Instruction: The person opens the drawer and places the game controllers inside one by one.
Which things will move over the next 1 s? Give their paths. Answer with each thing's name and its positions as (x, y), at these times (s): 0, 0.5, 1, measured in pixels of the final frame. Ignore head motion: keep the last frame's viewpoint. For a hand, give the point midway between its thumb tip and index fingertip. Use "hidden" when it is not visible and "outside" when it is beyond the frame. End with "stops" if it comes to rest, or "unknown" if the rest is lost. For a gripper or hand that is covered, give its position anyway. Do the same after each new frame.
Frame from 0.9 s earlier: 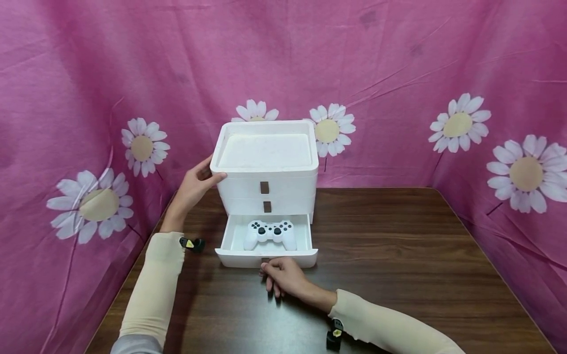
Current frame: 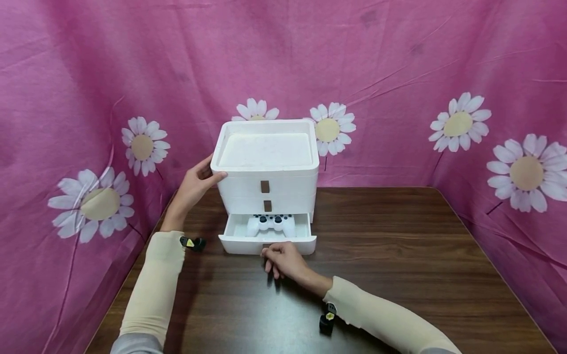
white plastic drawer with brown tab: (267, 240) (269, 228) (270, 223)
right hand: (266, 258) (270, 241) (271, 234)

